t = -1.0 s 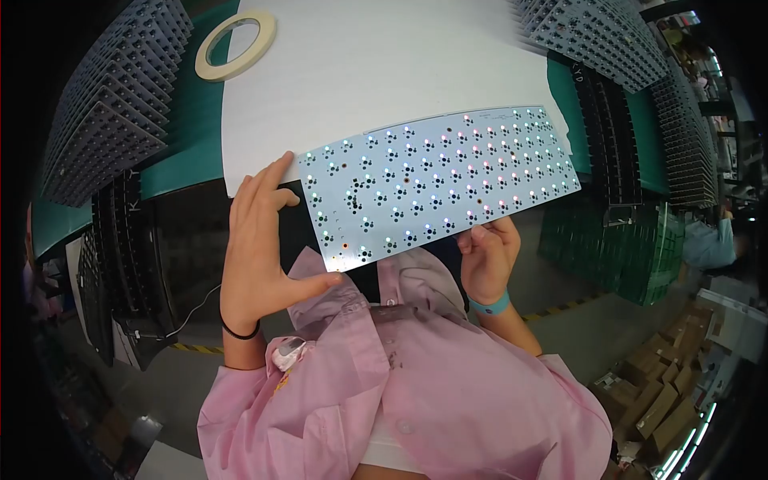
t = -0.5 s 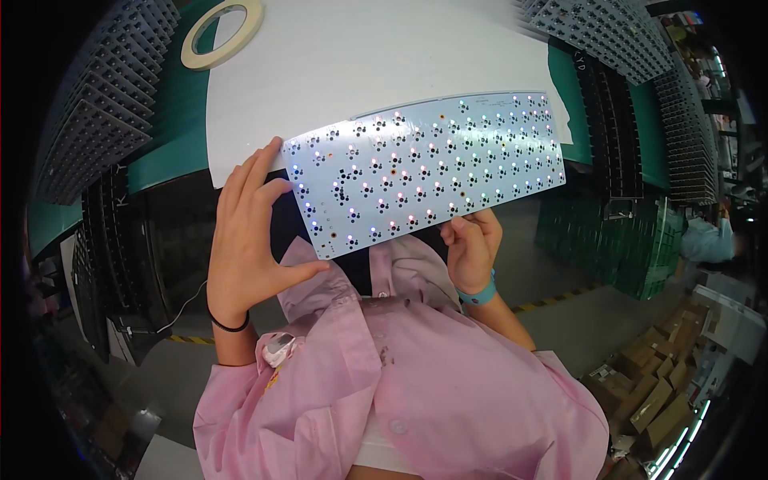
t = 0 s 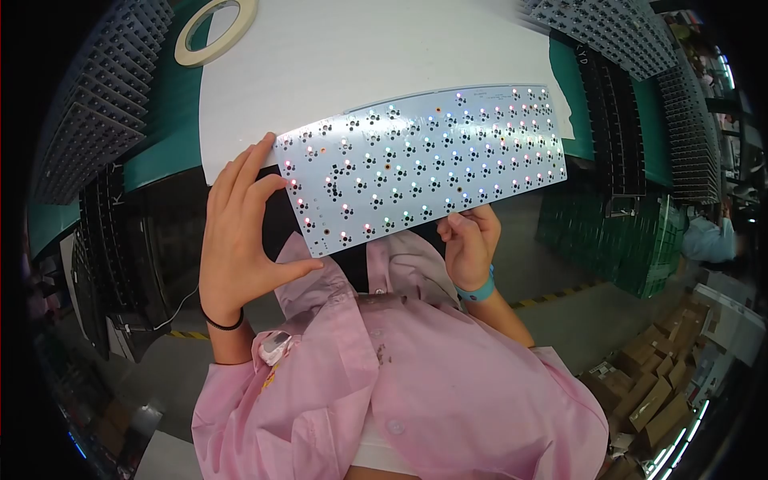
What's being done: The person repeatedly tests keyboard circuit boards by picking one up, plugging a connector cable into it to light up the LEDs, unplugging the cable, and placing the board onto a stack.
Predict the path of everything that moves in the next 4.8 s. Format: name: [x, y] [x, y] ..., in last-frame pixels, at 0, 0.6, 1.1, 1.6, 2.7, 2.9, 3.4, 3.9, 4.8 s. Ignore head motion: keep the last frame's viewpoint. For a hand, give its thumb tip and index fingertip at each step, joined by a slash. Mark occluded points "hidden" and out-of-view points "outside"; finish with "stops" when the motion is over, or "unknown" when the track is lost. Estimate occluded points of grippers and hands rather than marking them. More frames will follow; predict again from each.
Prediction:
left hand: [323, 260]/[289, 188] [319, 266]/[283, 193] [321, 269]/[278, 198] [321, 270]/[276, 202] [319, 273]/[277, 205] [319, 273]/[277, 205] [319, 269]/[279, 207] [319, 273]/[275, 206] [319, 272]/[272, 215]

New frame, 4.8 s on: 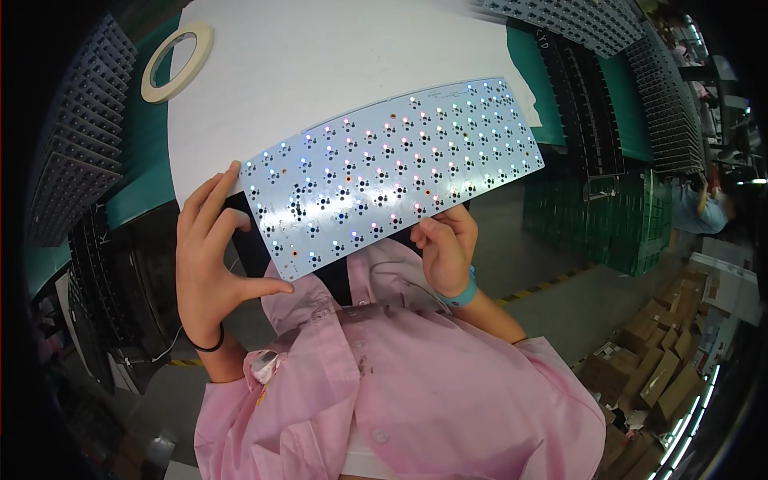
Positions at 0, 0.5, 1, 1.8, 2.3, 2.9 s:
left hand: [296, 291]/[245, 241] [301, 288]/[249, 239] [304, 286]/[252, 238] [299, 286]/[245, 238] [301, 288]/[241, 238] [304, 290]/[253, 199]

